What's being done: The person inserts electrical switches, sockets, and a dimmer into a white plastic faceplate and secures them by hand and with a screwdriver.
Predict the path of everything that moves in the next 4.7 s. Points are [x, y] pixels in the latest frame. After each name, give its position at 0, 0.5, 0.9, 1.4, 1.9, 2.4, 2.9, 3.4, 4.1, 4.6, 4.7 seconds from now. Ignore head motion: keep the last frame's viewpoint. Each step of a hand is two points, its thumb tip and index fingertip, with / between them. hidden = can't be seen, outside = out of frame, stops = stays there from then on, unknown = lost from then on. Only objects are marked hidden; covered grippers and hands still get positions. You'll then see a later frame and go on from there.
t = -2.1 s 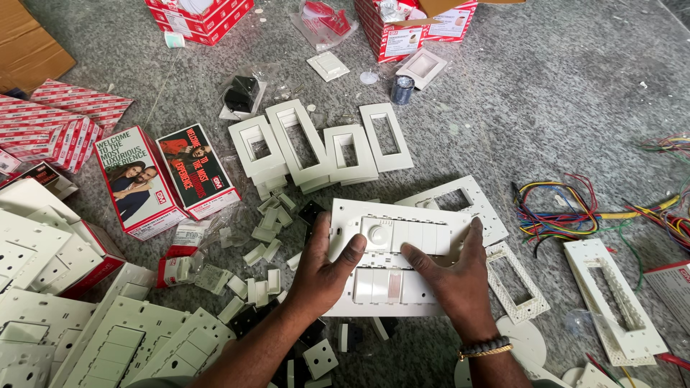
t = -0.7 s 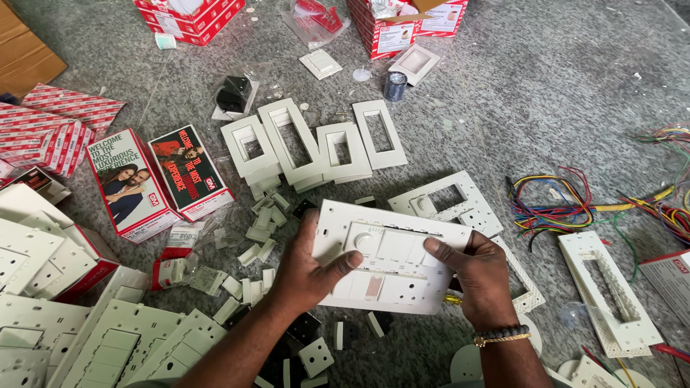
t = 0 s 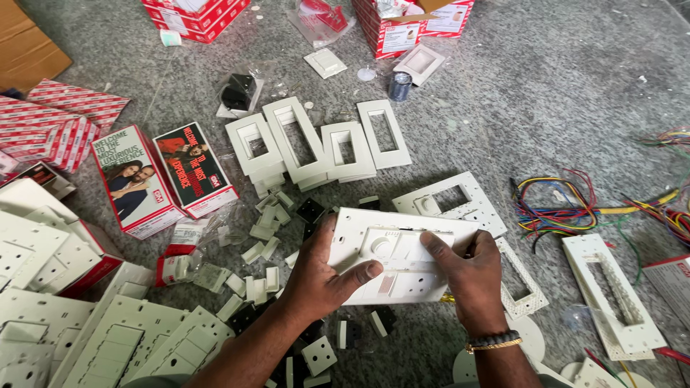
large white switchboard with dimmer: [401, 257] [380, 256] [102, 239] [31, 259] outside stops
small white faceplate frame: [517, 280] [517, 280] [517, 280] [497, 281] [517, 268] [392, 298] [394, 299] [397, 296] [390, 301] [395, 294] [395, 295]
white socket module: hidden hidden hidden hidden hidden hidden [296, 282] [304, 304] [317, 293] stops
white socket module: hidden hidden [318, 257] [318, 257] [318, 257] [318, 257] [318, 257] [318, 257] [318, 257] [316, 241] [320, 245]
left hand: [378, 266]/[359, 220] [339, 229]/[342, 214] [165, 247]/[148, 236] [187, 282]/[168, 261] [208, 300]/[184, 269] [262, 329]/[263, 286] [288, 309]/[287, 276] [298, 293]/[299, 303] [303, 261]/[307, 226] [311, 256]/[304, 237] [309, 251]/[309, 239]
right hand: [429, 239]/[449, 245] [431, 240]/[430, 231] [552, 296]/[568, 294] [494, 303]/[510, 277] [532, 282]/[538, 272] [438, 289]/[429, 289] [423, 293]/[416, 289] [424, 291]/[417, 289] [417, 300]/[415, 295] stops

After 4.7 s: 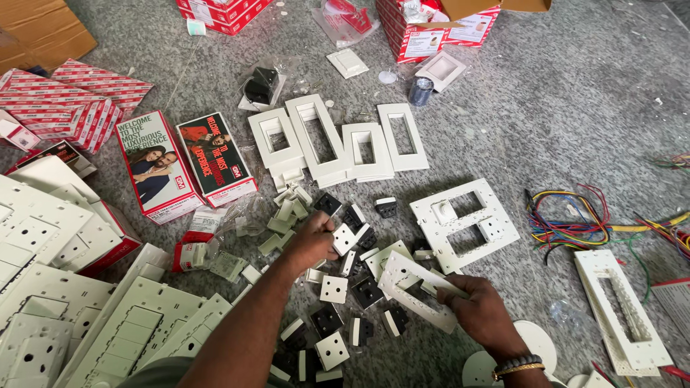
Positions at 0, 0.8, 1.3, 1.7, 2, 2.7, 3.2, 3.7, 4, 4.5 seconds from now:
small white faceplate frame: [420, 291] [411, 296] [411, 300] [408, 300] [396, 314] [397, 313] [367, 251] [357, 270] [372, 297] [372, 305]
black and white switch module: hidden hidden hidden hidden hidden hidden [443, 288] [405, 290] [398, 290] [396, 302]
left hand: [331, 243]/[331, 232] [360, 231]/[364, 210] [367, 244]/[373, 213] [371, 243]/[374, 211] [392, 218]/[381, 194] [396, 282]/[389, 255] [336, 262]/[340, 240] [343, 277]/[338, 232] [354, 297]/[373, 261] [355, 305]/[377, 272]
right hand: [442, 296]/[439, 290] [432, 301]/[425, 296] [431, 302]/[425, 298] [432, 302]/[425, 299] [422, 311]/[416, 301] [475, 275]/[467, 268] [434, 304]/[430, 290] [408, 309]/[404, 275] [406, 312]/[399, 274] [403, 324]/[391, 285]

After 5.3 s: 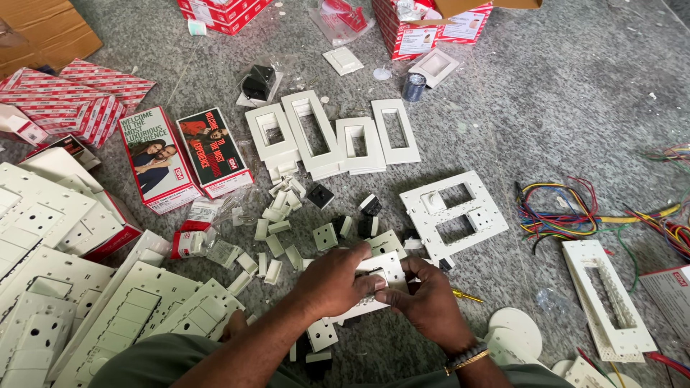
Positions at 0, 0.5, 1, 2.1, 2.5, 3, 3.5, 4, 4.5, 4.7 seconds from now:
small white faceplate frame: [369, 282] [376, 277] [380, 272] [372, 306] [374, 311] [372, 312] [386, 294] [388, 269] stops
black and white switch module: [379, 279] hidden hidden hidden hidden hidden hidden [392, 246] stops
white blank module: hidden hidden hidden hidden hidden [382, 273] [401, 278] [397, 263] [394, 259] [395, 257]
left hand: [383, 283]/[369, 260] [386, 276]/[371, 259] [390, 278]/[374, 255] [272, 256]/[270, 240] [283, 235]/[287, 224] [378, 272]/[377, 261] [362, 299]/[367, 278] [374, 267]/[380, 247] [385, 268]/[377, 246] [390, 270]/[384, 249]
right hand: [381, 293]/[386, 275] [383, 294]/[386, 271] [383, 290]/[387, 273] [390, 300]/[402, 278] [399, 277]/[405, 265] [393, 286]/[392, 283] [406, 292]/[407, 280] [403, 277]/[409, 262] [403, 273]/[405, 258] [402, 271]/[407, 254]

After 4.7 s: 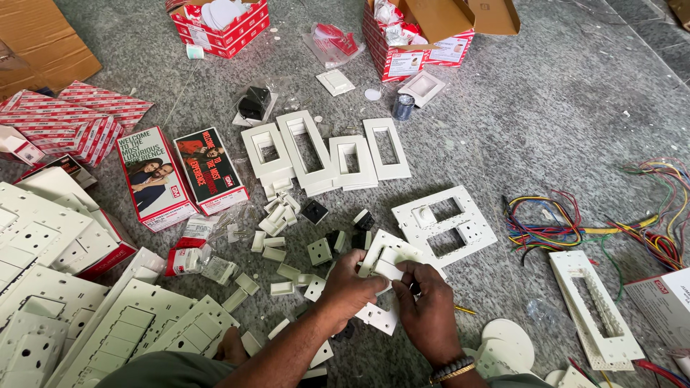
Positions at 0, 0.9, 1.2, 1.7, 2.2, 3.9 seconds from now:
large white switchboard with dimmer: [24, 232] [24, 232] [24, 232] [24, 232] outside hidden
small white faceplate frame: [384, 280] [395, 278] [384, 325] [377, 321] [386, 314] hidden
black and white switch module: [388, 255] [405, 262] [387, 303] [383, 316] [395, 307] hidden
white blank module: [388, 271] [400, 274] [385, 317] [381, 330] [395, 320] hidden
left hand: [384, 283]/[378, 263] [394, 272]/[379, 268] [301, 262]/[288, 260] [103, 240]/[92, 237] [33, 254]/[28, 241] [83, 228]/[60, 209]
right hand: [396, 284]/[400, 268] [402, 284]/[410, 289] [396, 318]/[397, 313] [395, 309]/[409, 310] [406, 298]/[418, 304] unknown

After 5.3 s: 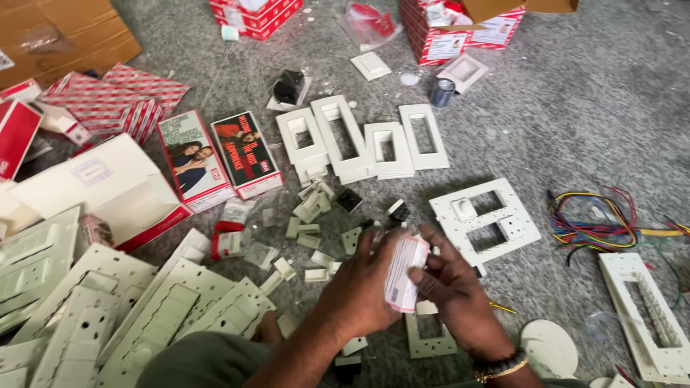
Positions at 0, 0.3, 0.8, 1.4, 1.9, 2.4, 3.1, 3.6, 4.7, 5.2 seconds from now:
small red and white carton: [405, 274] [408, 283] [425, 279] [414, 269] [287, 221] hidden hidden hidden hidden hidden
black electrical module: hidden hidden hidden [411, 330] [411, 330] [389, 320] [346, 301] [372, 276] [397, 308] [404, 333]
small clear plastic wrapper: hidden hidden hidden [411, 330] [411, 330] [390, 319] [348, 297] [373, 272] [400, 306] [406, 331]
yellow screwdriver: [501, 307] [501, 307] [501, 307] [501, 307] [505, 326] [576, 315] [469, 341] [441, 349] [440, 341] [440, 351]
left hand: [402, 313]/[397, 224] [411, 319]/[406, 247] [429, 323]/[421, 230] [418, 303]/[408, 233] [284, 239]/[286, 220] [419, 324]/[435, 297] [355, 291]/[370, 270] [361, 250]/[370, 250] [396, 265]/[404, 292] [405, 268]/[415, 321]
right hand: [413, 267]/[412, 227] [419, 287]/[411, 240] [456, 281]/[451, 236] [521, 288]/[524, 279] [506, 323]/[509, 315] [550, 307]/[557, 316] [460, 336]/[466, 331] [434, 353]/[427, 339] [445, 346]/[433, 338] [446, 361]/[438, 350]

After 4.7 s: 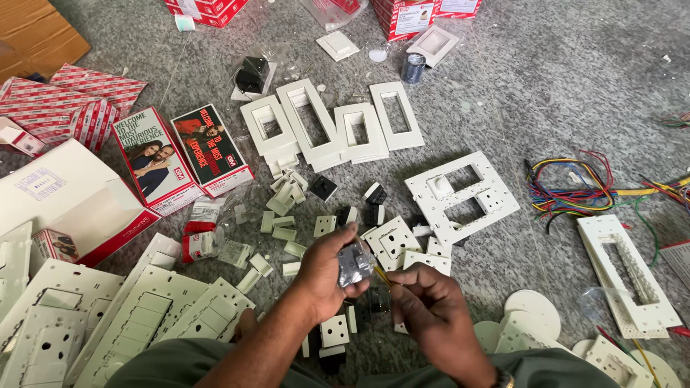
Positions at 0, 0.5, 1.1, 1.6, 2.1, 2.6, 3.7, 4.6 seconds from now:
black electrical module: [354, 264] [358, 282] [355, 298] [384, 292] [391, 289] [388, 293] [385, 274] [407, 334]
small clear plastic wrapper: [356, 262] [360, 280] [358, 295] [385, 290] [389, 287] [390, 291] [390, 269] [390, 246]
yellow screwdriver: [383, 277] [386, 287] [379, 302] [395, 298] hidden hidden [431, 306] [431, 306]
left hand: [348, 224]/[359, 250] [352, 221]/[369, 273] [371, 253]/[366, 289] [387, 275]/[392, 287] [378, 262]/[375, 275] [397, 265]/[380, 284] [407, 282]/[391, 272] [380, 265]/[392, 245]
right hand: [397, 290]/[386, 286] [398, 303]/[391, 295] [396, 319]/[392, 307] [373, 311]/[385, 304] [381, 296]/[401, 293] [393, 301]/[413, 310] [409, 257]/[407, 277] [412, 250]/[405, 261]

